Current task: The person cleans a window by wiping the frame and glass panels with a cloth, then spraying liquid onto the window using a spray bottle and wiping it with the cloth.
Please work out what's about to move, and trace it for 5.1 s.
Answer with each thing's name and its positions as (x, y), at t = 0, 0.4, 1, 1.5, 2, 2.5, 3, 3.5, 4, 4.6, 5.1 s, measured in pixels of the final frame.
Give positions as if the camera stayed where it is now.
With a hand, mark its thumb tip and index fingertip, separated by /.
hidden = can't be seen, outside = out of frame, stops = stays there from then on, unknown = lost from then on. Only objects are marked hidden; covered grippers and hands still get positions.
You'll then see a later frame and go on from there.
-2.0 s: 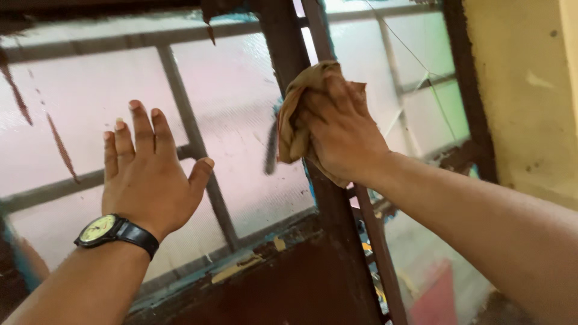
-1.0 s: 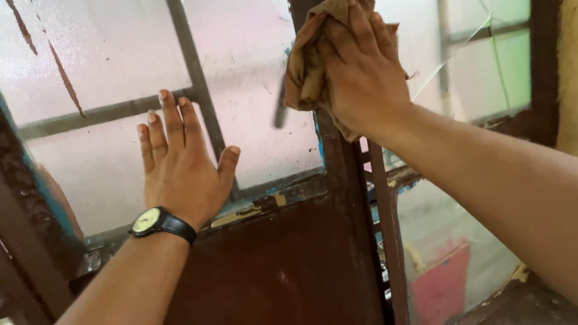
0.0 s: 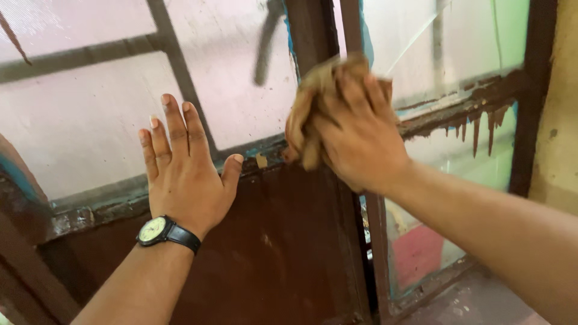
tan cloth with red edging: (330, 110) (338, 140) (340, 143) (345, 178) (350, 204) (352, 213) (353, 217) (359, 247) (369, 288) (368, 289) (383, 321)
left hand: (236, 157)/(184, 105) (242, 176)/(196, 125) (246, 194)/(200, 143) (249, 202)/(201, 154) (262, 224)/(217, 175) (267, 239)/(225, 192) (286, 250)/(244, 209) (298, 263)/(258, 223) (301, 266)/(261, 227) (317, 286)/(281, 246) (331, 314)/(299, 274)
right hand: (318, 137)/(315, 115) (343, 158)/(331, 141) (346, 161)/(335, 136) (348, 201)/(341, 181) (356, 228)/(346, 206) (361, 239)/(349, 212) (361, 245)/(348, 216) (372, 276)/(355, 257) (373, 310)/(354, 296) (386, 310)/(365, 299) outside

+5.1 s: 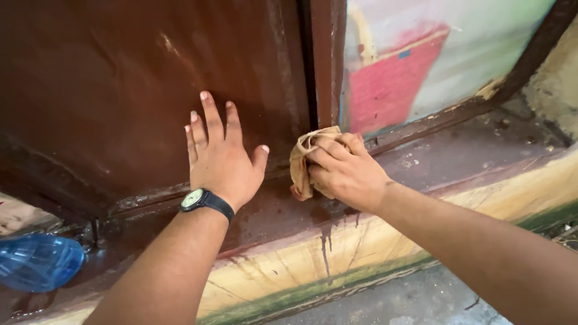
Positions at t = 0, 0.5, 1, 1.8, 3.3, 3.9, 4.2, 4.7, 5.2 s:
tan cloth with red edging: (318, 161) (340, 137) (327, 122) (322, 16) outside hidden hidden hidden hidden
left hand: (262, 149)/(227, 103) (268, 151)/(237, 100) (266, 147)/(238, 88) (214, 89)/(202, 3) outside unknown
right hand: (323, 180)/(316, 172) (350, 146)/(348, 124) (340, 125)/(346, 97) (329, 10)/outside outside unknown

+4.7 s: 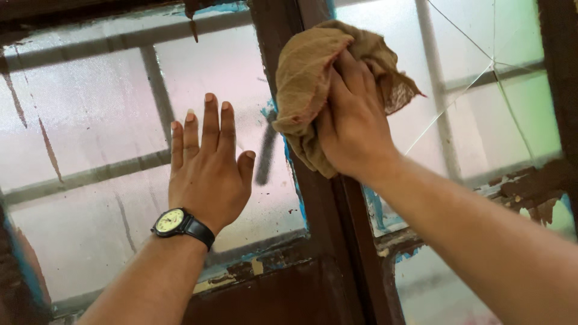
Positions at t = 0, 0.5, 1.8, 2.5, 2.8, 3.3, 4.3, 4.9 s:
tan cloth with red edging: (332, 88) (314, 67) outside outside outside outside outside outside
left hand: (248, 153)/(224, 105) (237, 122)/(214, 69) (226, 87)/(208, 32) (226, 75)/(198, 18) (229, 78)/(198, 13) (202, 107)/(172, 56) outside outside
right hand: (319, 99)/(321, 53) (296, 86)/(304, 29) outside outside outside outside (136, 305)/(117, 291) outside

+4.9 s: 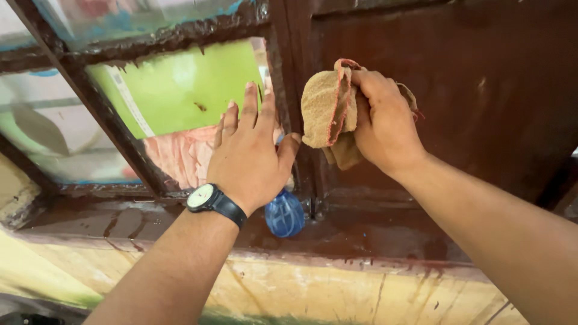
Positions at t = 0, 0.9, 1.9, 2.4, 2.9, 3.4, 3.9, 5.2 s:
tan cloth with red edging: (345, 112) (324, 172) (322, 181) (329, 179) (385, 148) (563, 84) outside outside
blue spray bottle with red trigger: (283, 200) (283, 200) (282, 200) (286, 202) (319, 188) (411, 159) outside outside
left hand: (292, 141)/(266, 93) (286, 183)/(263, 151) (283, 177)/(274, 157) (292, 171)/(286, 157) (333, 144)/(323, 129) (451, 85)/(437, 76) outside outside
right hand: (355, 96)/(344, 78) (331, 162)/(321, 149) (330, 173)/(321, 157) (338, 170)/(331, 157) (406, 134)/(400, 118) outside outside unknown

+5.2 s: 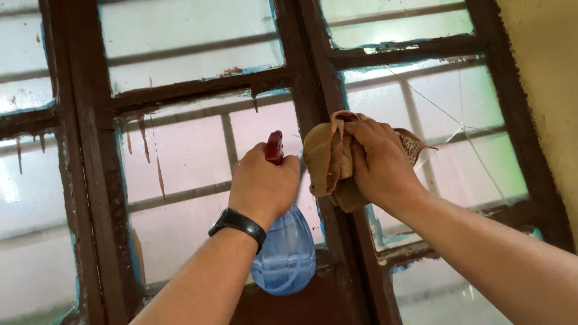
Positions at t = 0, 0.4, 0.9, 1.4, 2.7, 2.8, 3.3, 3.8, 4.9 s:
tan cloth with red edging: (348, 159) (353, 144) (364, 142) (368, 138) (369, 230) (370, 240) (381, 283) outside outside
blue spray bottle with red trigger: (282, 230) (293, 208) (306, 195) (307, 198) outside outside outside outside outside
left hand: (288, 156)/(279, 164) (297, 135)/(286, 146) (311, 126)/(295, 136) (312, 132)/(298, 140) (307, 256)/(298, 261) (312, 272)/(301, 281) (318, 319)/(307, 324) outside outside
right hand: (357, 142)/(343, 126) (360, 129)/(349, 113) (370, 126)/(359, 111) (375, 123)/(364, 109) (379, 211)/(366, 198) (383, 223)/(369, 208) (397, 267)/(378, 247) (428, 315)/(410, 298) outside

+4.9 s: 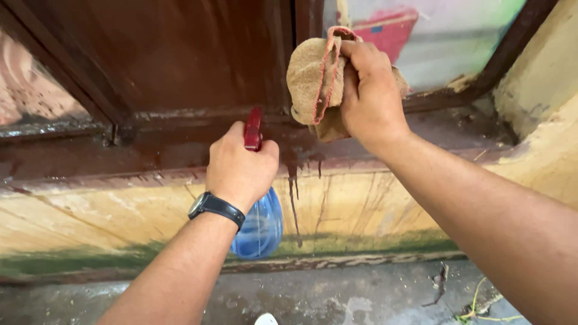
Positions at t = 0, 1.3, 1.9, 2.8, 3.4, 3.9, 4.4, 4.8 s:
tan cloth with red edging: (332, 83) (336, 105) (311, 53) (260, 38) (261, 37) (270, 39) (283, 34) outside
blue spray bottle with red trigger: (256, 204) (257, 215) (248, 155) (226, 127) (230, 119) (225, 122) (224, 114) (223, 117)
left hand: (265, 140)/(254, 144) (269, 153)/(255, 157) (251, 91)/(244, 87) (219, 74)/(214, 59) (226, 71)/(217, 58) (225, 79)/(206, 58) (218, 66)/(198, 39) (235, 12)/outside
right hand: (350, 68)/(337, 49) (354, 93)/(344, 76) (335, 40)/(326, 18) (277, 38)/(266, 12) (276, 35)/(267, 14) (286, 38)/(274, 17) (302, 31)/(290, 8) outside

